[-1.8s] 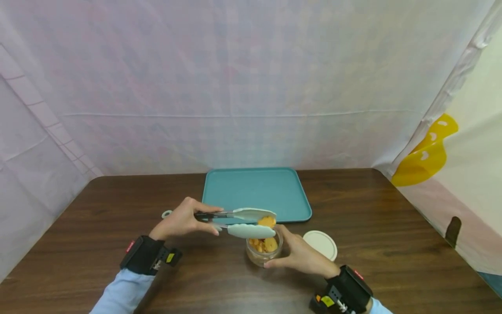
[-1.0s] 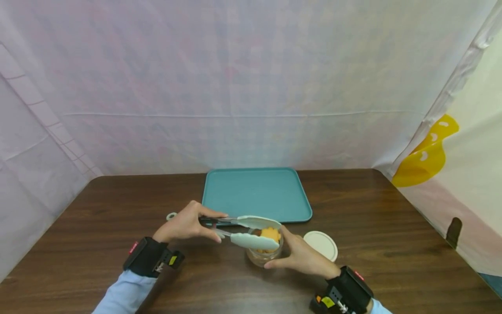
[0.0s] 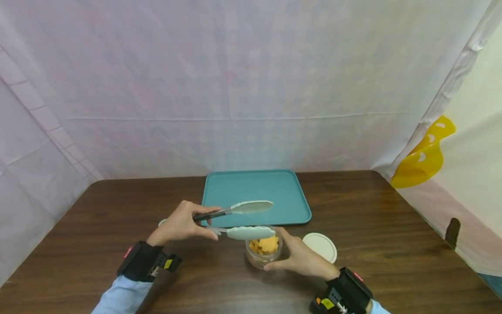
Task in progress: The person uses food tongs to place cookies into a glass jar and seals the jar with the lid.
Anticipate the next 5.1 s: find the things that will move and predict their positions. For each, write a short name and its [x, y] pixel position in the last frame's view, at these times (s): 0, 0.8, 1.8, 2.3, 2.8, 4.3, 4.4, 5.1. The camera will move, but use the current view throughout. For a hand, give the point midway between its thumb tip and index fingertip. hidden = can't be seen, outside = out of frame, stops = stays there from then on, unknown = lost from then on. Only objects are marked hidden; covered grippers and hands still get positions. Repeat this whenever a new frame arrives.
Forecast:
metal tongs with pale green tips: [220, 222] [152, 222] [132, 233] [130, 235] [130, 234] [125, 240] stops
round white jar lid: [319, 248] [319, 248] [319, 248] [319, 248] [319, 248] [316, 244] [316, 244] [301, 232]
left hand: [218, 222] [156, 217] [132, 239] [132, 243] [140, 228] [262, 245] stops
right hand: [264, 244] [264, 244] [264, 244] [264, 243] [264, 243] [295, 243] [301, 243] [292, 231]

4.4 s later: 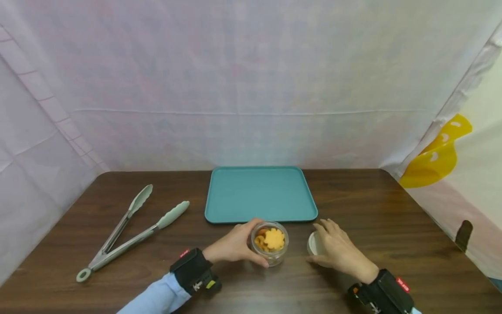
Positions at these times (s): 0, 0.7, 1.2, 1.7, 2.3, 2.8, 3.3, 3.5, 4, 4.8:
round white jar lid: [322, 243] [307, 231] [279, 237] [270, 237] stops
right hand: [307, 241] [298, 229] [272, 233] [261, 236] [260, 237] [260, 236] [261, 234] [262, 233] [260, 235] [258, 234]

